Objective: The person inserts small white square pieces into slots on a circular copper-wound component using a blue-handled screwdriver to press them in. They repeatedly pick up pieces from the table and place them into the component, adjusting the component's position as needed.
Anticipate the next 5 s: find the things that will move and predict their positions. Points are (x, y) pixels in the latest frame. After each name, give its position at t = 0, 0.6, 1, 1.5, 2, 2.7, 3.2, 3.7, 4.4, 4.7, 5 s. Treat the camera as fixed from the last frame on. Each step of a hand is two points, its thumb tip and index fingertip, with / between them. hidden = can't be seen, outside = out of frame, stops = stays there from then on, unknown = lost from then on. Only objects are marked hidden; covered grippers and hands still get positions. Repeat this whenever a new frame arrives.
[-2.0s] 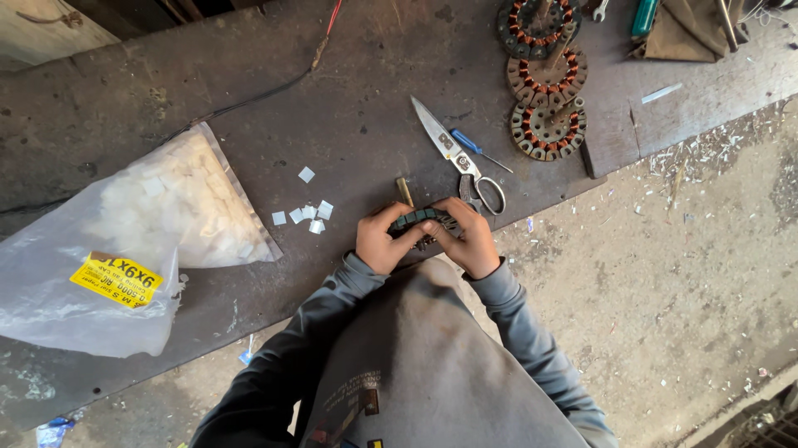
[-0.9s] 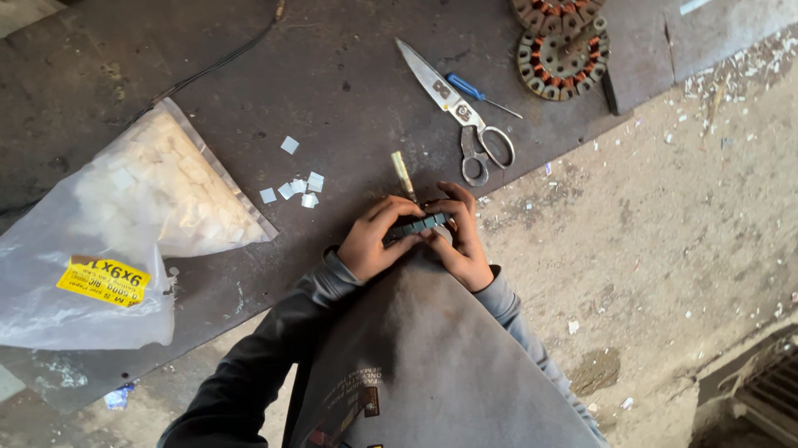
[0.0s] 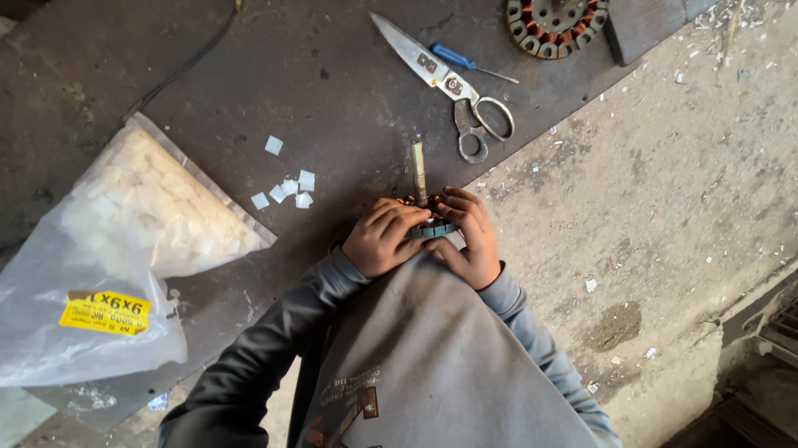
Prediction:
copper-wound stator with shaft: (426, 224) (430, 206) (427, 196) (430, 187) (415, 181) (410, 177) (407, 180) (407, 177) (403, 179) (400, 181) (377, 182)
blue-handled screwdriver: (468, 63) (468, 63) (468, 63) (468, 63) (458, 64) (457, 41) (456, 126) (471, 155) (470, 129) (456, 135) (461, 104)
left hand: (423, 235)/(426, 208) (429, 217)/(427, 190) (425, 208)/(418, 181) (430, 193)/(423, 168) (436, 175)/(432, 143) (424, 183)/(409, 155) (419, 188)/(407, 158) (414, 183)/(405, 163) (407, 184)/(402, 162) (411, 185)/(405, 162) (409, 178)/(397, 145)
right hand: (424, 243)/(442, 207) (443, 212)/(453, 168) (432, 207)/(447, 165) (431, 195)/(443, 165) (457, 68)/(457, 37) (441, 42)/(454, 13) (450, 145)/(456, 103) (471, 159)/(490, 135) (469, 138)/(481, 104) (454, 148)/(456, 116) (387, 190)/(376, 162)

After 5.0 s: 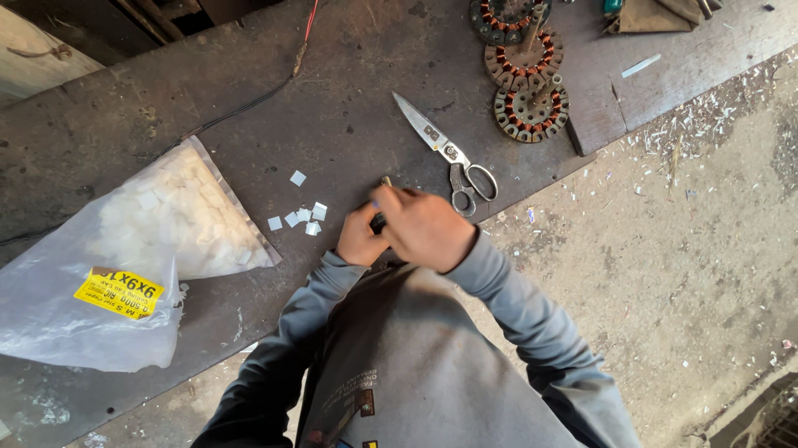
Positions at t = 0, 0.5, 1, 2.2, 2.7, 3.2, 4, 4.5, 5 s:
copper-wound stator with shaft: (380, 220) (393, 228) (393, 228) (400, 223) (404, 223) (405, 223) (405, 223) (399, 264) (401, 262)
blue-handled screwdriver: (457, 164) (465, 135) (463, 148) stops
small white square piece: (298, 178) (298, 178) (300, 181) (405, 227) (409, 225) hidden hidden hidden hidden
left hand: (407, 222)/(400, 194) (352, 192)/(351, 181) (301, 176)/(294, 160) (400, 234)/(398, 209) (405, 230)/(403, 213) (412, 231)/(411, 209) (410, 228)/(402, 208) (394, 273)/(396, 247) (394, 271)/(398, 244)
right hand: (390, 222)/(384, 197) (460, 140)/(456, 107) (415, 205)/(416, 186) (423, 236)/(414, 227) (425, 237)/(418, 231) (433, 236)/(423, 228) (405, 232)/(416, 209) (399, 283)/(409, 244) (403, 282)/(414, 245)

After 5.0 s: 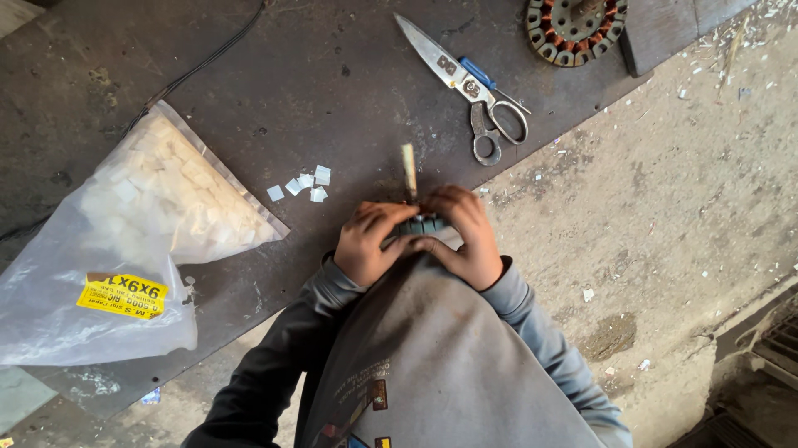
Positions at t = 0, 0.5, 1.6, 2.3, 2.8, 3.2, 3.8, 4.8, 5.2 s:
copper-wound stator with shaft: (418, 223) (407, 203) (422, 227) (427, 198) (422, 180) (425, 175) (424, 175) (416, 190) (411, 199)
small white square piece: (323, 175) (323, 175) (323, 175) (323, 175) (323, 175) (323, 175) (323, 175) (331, 169) (407, 169)
left hand: (412, 233)/(413, 205) (408, 221)/(395, 191) (421, 239)/(419, 216) (423, 209)/(421, 178) (425, 193)/(418, 160) (429, 185)/(419, 151) (424, 186)/(422, 170) (337, 158)/(328, 155) (400, 166)/(396, 148)
right hand: (421, 244)/(432, 203) (422, 213)/(432, 167) (415, 248)/(432, 210) (434, 214)/(451, 175) (436, 201)/(436, 183) (442, 201)/(440, 176) (451, 201)/(435, 174) (450, 194)/(441, 177) (416, 171)/(416, 160)

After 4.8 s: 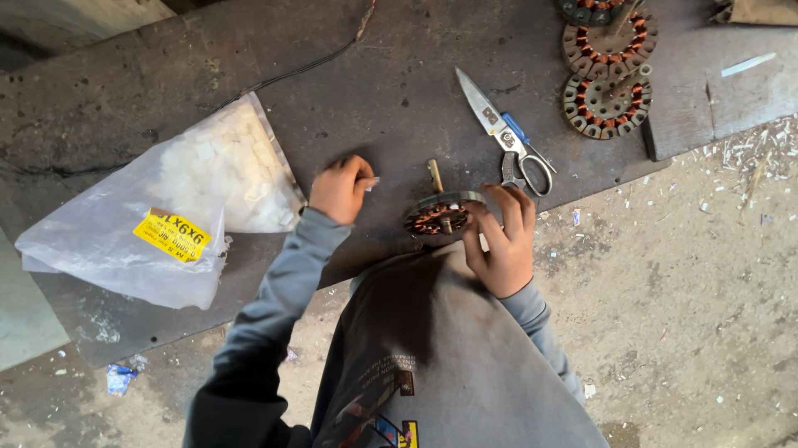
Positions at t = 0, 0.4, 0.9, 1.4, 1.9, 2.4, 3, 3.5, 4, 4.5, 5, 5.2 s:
copper-wound stator with shaft: (443, 213) (437, 219) (446, 205) (449, 205) (453, 204) (459, 202) (455, 203) (456, 204) (449, 243) (453, 249) stops
small white square piece: (370, 183) (440, 189) (459, 208) (465, 205) (462, 208) (462, 212) hidden hidden hidden hidden hidden hidden
left hand: (377, 177)/(370, 173) (433, 191)/(433, 175) (444, 214)/(444, 192) (449, 216)/(446, 200) (457, 215)/(450, 199) (463, 211)/(455, 192) (473, 215)/(454, 187) (457, 206)/(445, 193) (447, 252)/(450, 228) (446, 258)/(451, 236) stops
right hand: (473, 220)/(468, 201) (447, 195)/(449, 185) (471, 214)/(468, 209) (481, 218)/(473, 210) (478, 218)/(472, 212) (489, 231)/(474, 218) (483, 217)/(476, 210) (456, 207)/(468, 184) (455, 256)/(470, 214) (458, 260)/(476, 229) (445, 275)/(474, 236) (446, 267)/(477, 233)

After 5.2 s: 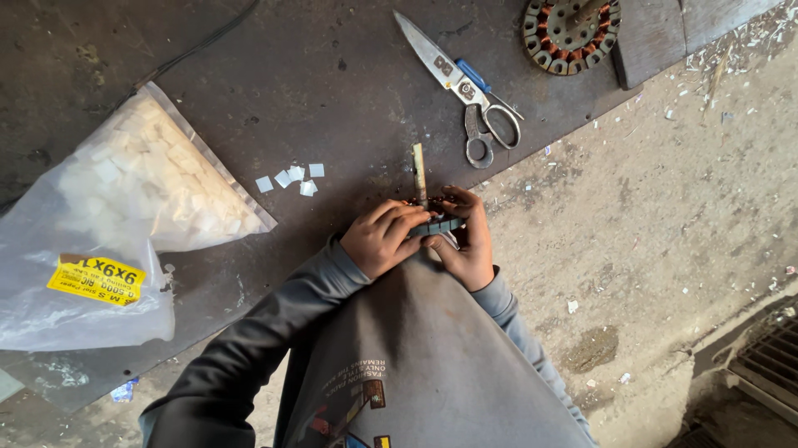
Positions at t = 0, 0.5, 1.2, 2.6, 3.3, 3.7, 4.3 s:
copper-wound stator with shaft: (429, 224) (424, 188) (407, 180) (402, 186) (379, 190) stops
small white square piece: (317, 171) (317, 171) (317, 171) (317, 171) (409, 142) (437, 141) (406, 197)
left hand: (420, 238)/(426, 211) (420, 192)/(411, 168) (407, 190)/(406, 169) (370, 154)/(364, 138) (376, 201)/(363, 174) (379, 196)/(379, 175) (387, 193)/(384, 175)
right hand: (420, 241)/(448, 199) (426, 203)/(447, 174) (425, 208)/(423, 184) (442, 168)/(444, 156) (406, 147)/(402, 127) (433, 141)/(437, 130) (413, 193)/(410, 184)

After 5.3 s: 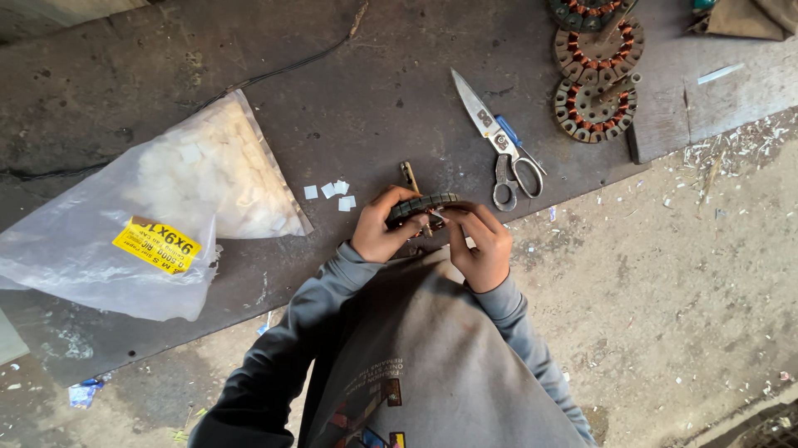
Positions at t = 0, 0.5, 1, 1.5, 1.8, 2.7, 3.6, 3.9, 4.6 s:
copper-wound stator with shaft: (423, 209) (424, 209) (426, 208) (431, 207) (435, 206) (432, 210) (425, 250) (428, 263) (432, 245)
left hand: (427, 219)/(420, 200) (427, 218)/(419, 201) (430, 219)/(422, 201) (442, 218)/(435, 199) (441, 221)/(436, 196) (441, 214)/(430, 195) (421, 261)/(423, 237) (420, 274)/(429, 246) (422, 258)/(428, 230)
right hand: (450, 218)/(445, 209) (451, 227)/(446, 220) (452, 225)/(444, 219) (459, 222)/(452, 217) (453, 224)/(451, 222) (454, 210)/(461, 185) (424, 268)/(438, 237) (425, 282)/(443, 252) (438, 258)/(454, 219)

